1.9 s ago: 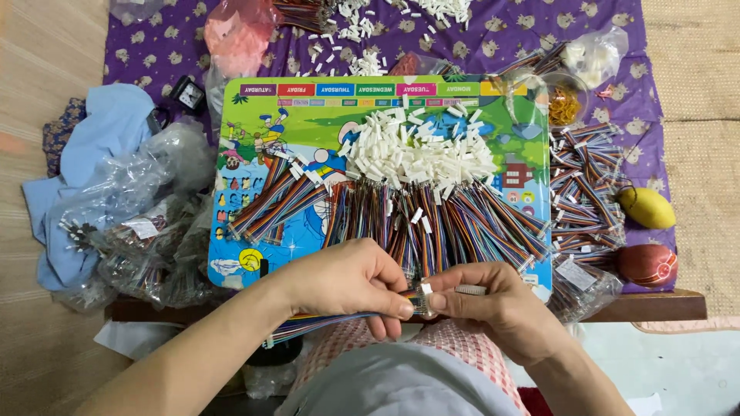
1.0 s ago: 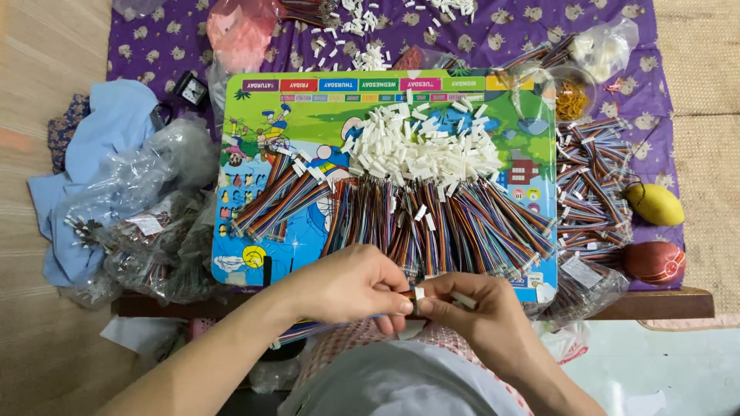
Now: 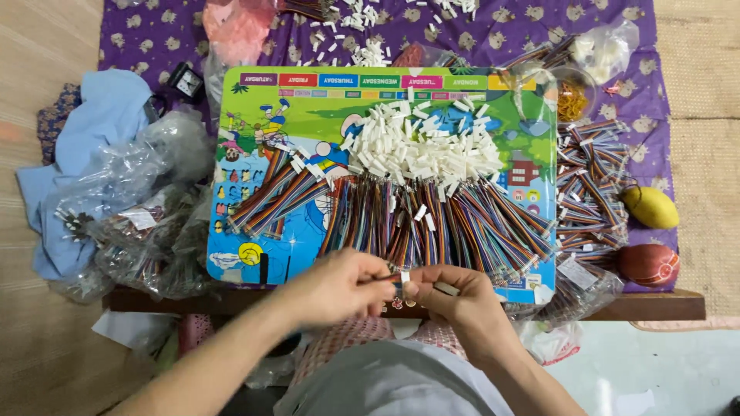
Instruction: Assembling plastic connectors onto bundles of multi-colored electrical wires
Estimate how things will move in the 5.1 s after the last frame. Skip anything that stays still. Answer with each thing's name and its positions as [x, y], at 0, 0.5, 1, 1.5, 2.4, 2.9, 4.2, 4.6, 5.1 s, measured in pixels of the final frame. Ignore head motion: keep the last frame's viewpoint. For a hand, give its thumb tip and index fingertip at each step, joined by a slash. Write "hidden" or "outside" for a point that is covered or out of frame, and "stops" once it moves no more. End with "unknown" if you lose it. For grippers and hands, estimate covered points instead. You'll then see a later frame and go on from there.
multi-colored ribbon wire bundle: [335, 298] [279, 196] stops
multi-colored ribbon wire bundle: hidden hidden [365, 234] [373, 245] [380, 317] [372, 336] [352, 344] [351, 340] [347, 324]
small white plastic connector: [405, 278] [316, 168] stops
small white plastic connector: hidden hidden hidden hidden hidden [438, 290] [433, 313] [435, 312] [433, 302]
left hand: [389, 293]/[388, 304] [362, 265]/[336, 266] [360, 265]/[355, 273] [380, 228]/[392, 246] [426, 278]/[430, 290] [418, 311]/[420, 323] [421, 346]/[422, 354] [419, 339]/[412, 350] [415, 327]/[402, 335]
right hand: [405, 287]/[404, 289] [461, 256]/[441, 262] [374, 273]/[376, 308] [385, 306]/[392, 328] [440, 247]/[463, 298] [436, 261]/[425, 246] [440, 322]/[426, 316] [444, 324]/[432, 312] [442, 314]/[430, 304]

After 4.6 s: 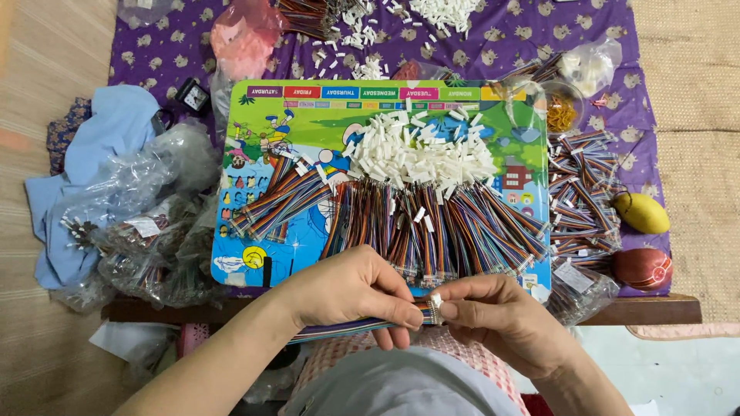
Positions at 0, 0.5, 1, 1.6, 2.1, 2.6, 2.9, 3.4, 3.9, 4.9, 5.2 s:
multi-colored ribbon wire bundle: [356, 326] [352, 308] [352, 299] [352, 301] [350, 305] [351, 298] [353, 295] [350, 293] [351, 294] [350, 298] [351, 303]
small white plastic connector: [436, 302] [434, 295] [432, 296] [431, 297] [429, 296] [425, 294] stops
left hand: [421, 320]/[414, 332] [418, 309]/[405, 318] [415, 310]/[402, 316] [416, 304]/[406, 315] [414, 308]/[401, 315] [410, 303]/[400, 311] [410, 305]/[402, 312] [407, 300]/[399, 307] [410, 301]/[399, 310] [408, 307]/[395, 311] [409, 310]/[395, 317]
right hand: [445, 312]/[433, 302] [442, 303]/[430, 295] [443, 303]/[431, 295] [439, 304]/[430, 296] [434, 303]/[426, 298] [432, 301]/[424, 291] [431, 305]/[424, 297] [426, 300]/[420, 292] stops

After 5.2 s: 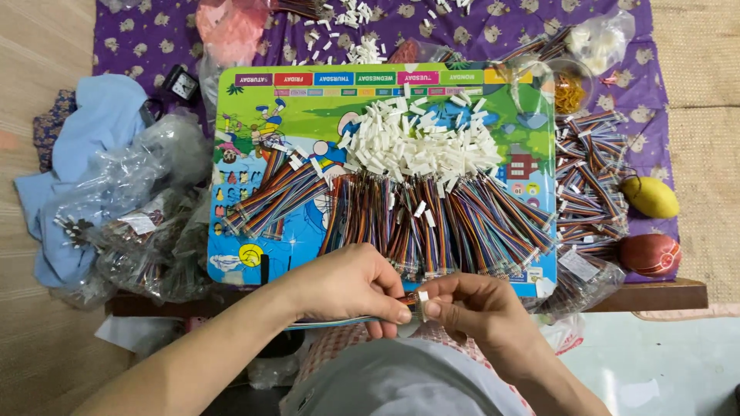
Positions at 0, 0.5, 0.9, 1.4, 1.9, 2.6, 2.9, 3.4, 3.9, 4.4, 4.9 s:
multi-colored ribbon wire bundle: [346, 319] [345, 328] [347, 325] [344, 313] [254, 183] [247, 173] stops
multi-colored ribbon wire bundle: hidden hidden hidden [330, 222] [330, 222] [330, 222] [325, 228] [319, 237] [361, 218] [360, 265] [367, 317]
small white plastic connector: [423, 297] [418, 301] [422, 298] [421, 290] [369, 237] [285, 152] stops
left hand: [408, 320]/[394, 327] [407, 326]/[394, 333] [405, 316]/[400, 329] [407, 305]/[395, 323] [296, 172]/[301, 188] [334, 238]/[320, 229] [324, 232]/[317, 234] [314, 233]/[315, 235] [390, 270]/[393, 292] [388, 223]/[399, 238] [416, 287]/[428, 283]
right hand: [426, 307]/[420, 302] [423, 312]/[415, 305] [423, 307]/[421, 301] [421, 301]/[419, 296] [391, 342]/[366, 345] [408, 339]/[372, 320] [413, 289]/[394, 283] [366, 286]/[357, 278] [386, 280]/[408, 304] [411, 315]/[386, 309] [424, 239]/[462, 287]

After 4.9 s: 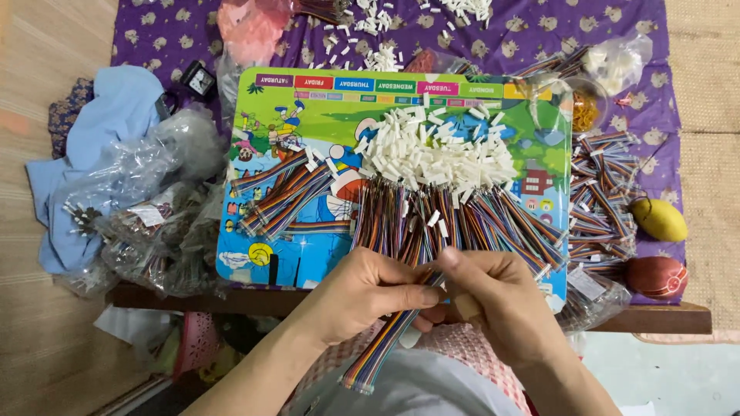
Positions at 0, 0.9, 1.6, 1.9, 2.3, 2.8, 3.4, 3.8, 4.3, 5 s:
multi-colored ribbon wire bundle: [393, 327] [387, 336] [376, 314] [374, 328] [363, 333] [362, 327] [356, 324] [352, 324] [349, 323] [352, 309]
small white plastic connector: hidden hidden [448, 282] [439, 282] [422, 302] [439, 301] [434, 302] [424, 301] [421, 308] [422, 293]
left hand: [436, 299]/[447, 295] [435, 298]/[436, 312] [417, 278]/[421, 293] [427, 307]/[429, 320] [425, 326]/[429, 332] [423, 321]/[418, 334] [419, 322]/[409, 333] [416, 317]/[403, 330] [406, 317]/[391, 339] [415, 306]/[404, 325]
right hand: [447, 251]/[483, 301] [446, 256]/[479, 326] [452, 298]/[433, 247] [440, 295]/[429, 275] [428, 313]/[411, 311] [448, 314]/[432, 296] [440, 314]/[428, 298] [421, 309]/[414, 306] [422, 317]/[416, 318] [423, 302]/[420, 298]

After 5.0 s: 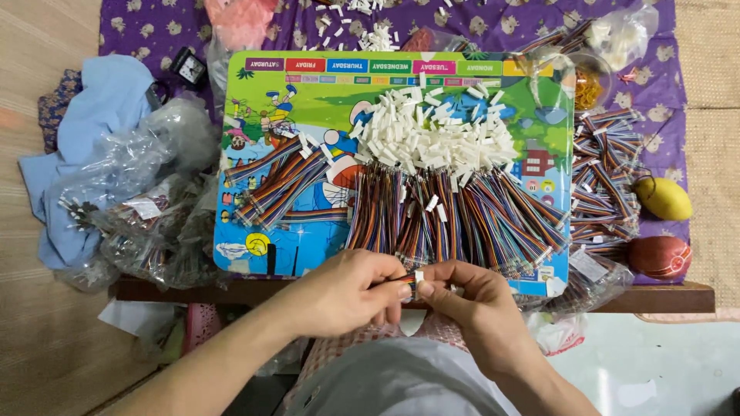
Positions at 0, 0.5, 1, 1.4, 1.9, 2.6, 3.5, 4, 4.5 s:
multi-colored ribbon wire bundle: [345, 296] [352, 280] [350, 282] [277, 192] [275, 176] stops
multi-colored ribbon wire bundle: hidden hidden hidden [354, 223] [354, 223] [410, 232] [389, 247] [402, 315] [402, 322]
small white plastic connector: [419, 278] [426, 270] [426, 269] [379, 226] [323, 174] stops
left hand: [411, 291]/[401, 311] [406, 289]/[401, 271] [414, 287]/[409, 272] [323, 175]/[320, 179] [355, 230]/[350, 237] [387, 256]/[389, 259] [398, 231]/[410, 252] [444, 289]/[433, 301] [445, 297]/[430, 313]
right hand: [420, 287]/[417, 284] [430, 280]/[427, 273] [429, 279]/[424, 272] [442, 255]/[427, 258] [419, 264]/[408, 269] [398, 264]/[398, 292] [407, 311]/[417, 344] [441, 246]/[450, 286] [456, 248]/[487, 317]

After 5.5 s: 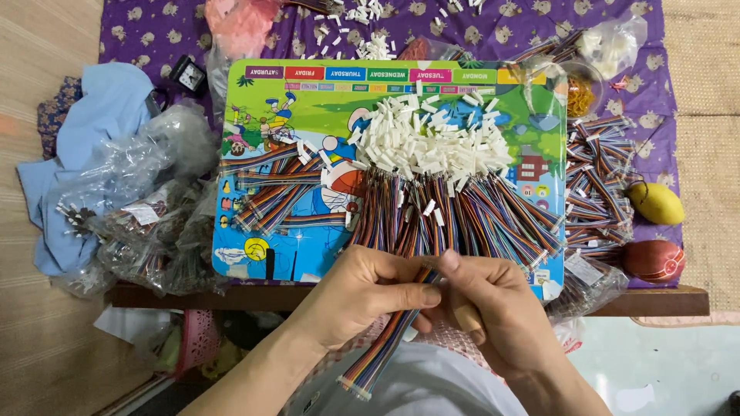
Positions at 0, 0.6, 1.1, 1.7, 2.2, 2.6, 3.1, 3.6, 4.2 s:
multi-colored ribbon wire bundle: [394, 328] [390, 314] [387, 313] [377, 317] [373, 328] [358, 328] [357, 323] [351, 321] [351, 323]
small white plastic connector: hidden hidden hidden [441, 271] [426, 293] [425, 298] [436, 300] stops
left hand: [440, 297]/[452, 286] [430, 277]/[432, 297] [428, 282]/[431, 299] [419, 292]/[419, 306] [425, 312]/[426, 324] [422, 321]/[420, 335] [417, 319]/[412, 330] stops
right hand: [446, 255]/[472, 320] [453, 256]/[485, 331] [457, 262]/[478, 335] [439, 287]/[438, 258] [434, 300]/[423, 289] [435, 309]/[422, 301] [444, 311]/[432, 297] [441, 306]/[430, 288] [441, 309]/[431, 298]

